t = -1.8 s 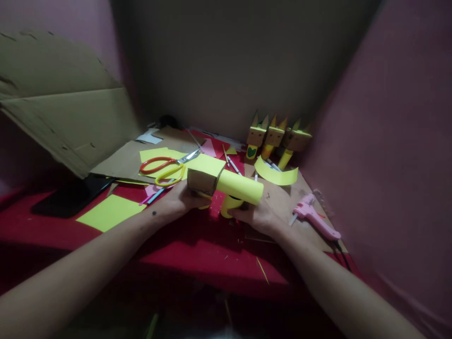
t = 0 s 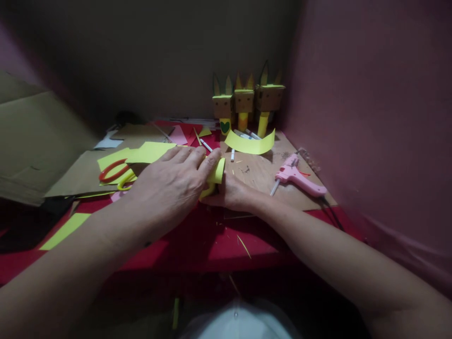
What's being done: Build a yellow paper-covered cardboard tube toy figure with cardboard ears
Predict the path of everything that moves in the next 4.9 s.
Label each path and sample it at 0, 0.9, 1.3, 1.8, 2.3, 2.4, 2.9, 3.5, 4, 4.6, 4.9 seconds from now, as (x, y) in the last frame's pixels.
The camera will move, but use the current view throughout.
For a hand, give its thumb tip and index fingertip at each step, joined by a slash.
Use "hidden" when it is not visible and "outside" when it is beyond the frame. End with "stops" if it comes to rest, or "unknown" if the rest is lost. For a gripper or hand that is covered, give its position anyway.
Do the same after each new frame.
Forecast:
yellow tube toy figure with cardboard box head: (214, 174) (208, 170) (176, 172) (183, 173) (187, 172) stops
left hand: (200, 175)/(217, 155) (198, 176)/(211, 141) (94, 159)/(77, 135) (206, 203)/(204, 205) (213, 194)/(211, 194) (211, 195)/(209, 194) (191, 212)/(193, 213) (178, 198)/(176, 180) (177, 199)/(176, 187) stops
right hand: (202, 199)/(200, 187) (205, 181)/(217, 154) (212, 187)/(227, 165) (213, 193)/(197, 178) (216, 191)/(203, 184) (215, 190)/(204, 184) (219, 191)/(200, 179) (217, 194)/(202, 176) (214, 193)/(202, 179) (216, 192)/(208, 180) (213, 193)/(205, 182)

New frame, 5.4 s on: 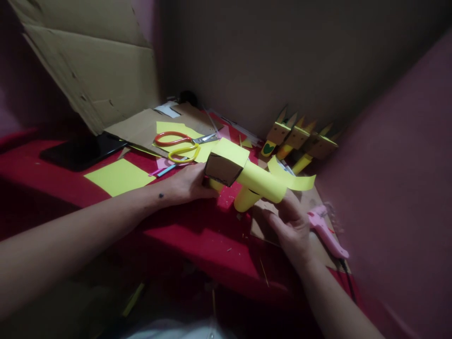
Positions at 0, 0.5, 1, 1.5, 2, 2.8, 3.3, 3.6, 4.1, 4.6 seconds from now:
yellow tube toy figure with cardboard box head: (242, 176) (242, 176) (236, 161) (235, 161) (238, 162) (252, 169) (259, 172) (260, 172) (254, 170) (250, 166)
left hand: (220, 194)/(221, 180) (221, 196)/(225, 177) (227, 187)/(227, 166) (229, 188)/(226, 169) (238, 191)/(231, 175) (248, 199)/(242, 184) (240, 195)/(244, 190) (235, 177)/(236, 172) (252, 131)/(250, 142) (261, 136)/(259, 157)
right hand: (265, 210)/(267, 193) (248, 205)/(249, 197) (259, 184)/(252, 180) (262, 189)/(252, 185) (262, 190)/(253, 185) (247, 198)/(244, 190) (245, 195)/(246, 189) (249, 196)/(250, 192) (244, 195)/(246, 186) (247, 200)/(247, 186)

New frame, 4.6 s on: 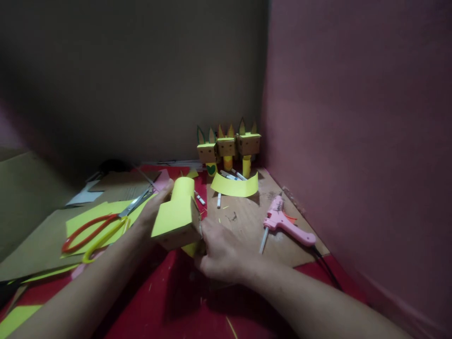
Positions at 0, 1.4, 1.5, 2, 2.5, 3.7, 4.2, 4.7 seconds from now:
yellow tube toy figure with cardboard box head: (179, 217) (181, 220) (180, 222) (186, 221) (186, 221) (192, 218) (199, 214) (218, 192)
left hand: (179, 177)/(190, 196) (166, 180)/(188, 184) (166, 181)/(189, 185) (166, 183)/(183, 183) (160, 188)/(156, 189) (139, 203)/(135, 215) (153, 211)/(144, 224) (158, 216)/(151, 224)
right hand: (194, 254)/(187, 239) (193, 188)/(186, 183) (192, 187)/(185, 183) (207, 185)/(197, 188) (189, 248)/(209, 190) (186, 259)/(183, 236) (197, 250)/(201, 242) (216, 222)/(220, 214)

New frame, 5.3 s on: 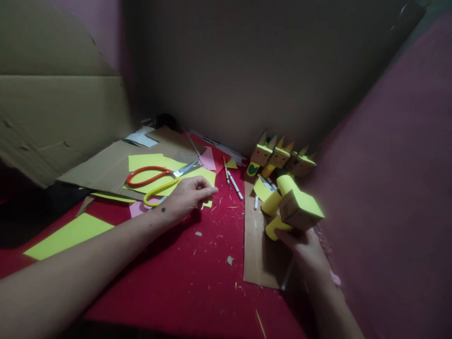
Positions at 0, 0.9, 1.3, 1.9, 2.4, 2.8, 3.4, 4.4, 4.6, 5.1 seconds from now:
yellow tube toy figure with cardboard box head: (291, 207) (287, 197) stops
scissors with red and yellow handles: (162, 180) (162, 180) (162, 180) (171, 180) (147, 157) (138, 152) (109, 138) (123, 141) (145, 152) (149, 152)
long yellow paper sheet: (181, 175) (181, 175) (181, 175) (181, 175) (176, 179) (171, 167) (171, 152) (173, 158) (178, 159) (183, 167)
small brown cardboard strip: hidden hidden hidden hidden hidden (175, 185) (175, 185) (178, 181) (187, 188) (216, 206)
left hand: (218, 190)/(210, 195) (230, 211)/(218, 220) (219, 209)/(219, 214) (160, 190)/(167, 179) (144, 168)/(137, 151) unknown
right hand: (275, 228)/(279, 221) (305, 227)/(312, 225) (255, 239)/(250, 239) (202, 239)/(197, 249) (204, 203)/(201, 196) (207, 188)/(203, 192) (207, 164)/(205, 167) (194, 196)/(189, 190) (207, 198)/(198, 189) (242, 216)/(230, 210)

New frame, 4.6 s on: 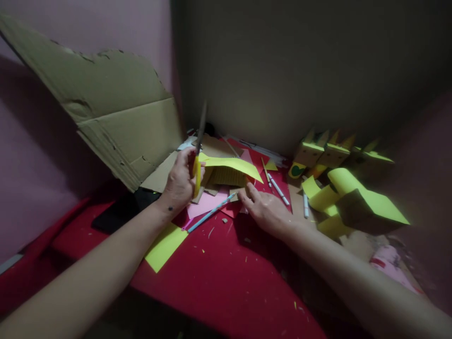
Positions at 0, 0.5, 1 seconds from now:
scissors with red and yellow handles: (198, 158) (201, 158) (262, 189)
long yellow paper sheet: (229, 165) (235, 172) (235, 172)
small brown cardboard strip: (235, 191) (278, 215) (311, 223)
left hand: (204, 170)/(198, 151) (203, 172)/(197, 156) (278, 208)/(261, 188)
right hand: (252, 201)/(241, 191) (298, 225)/(286, 217) (317, 228)/(310, 223)

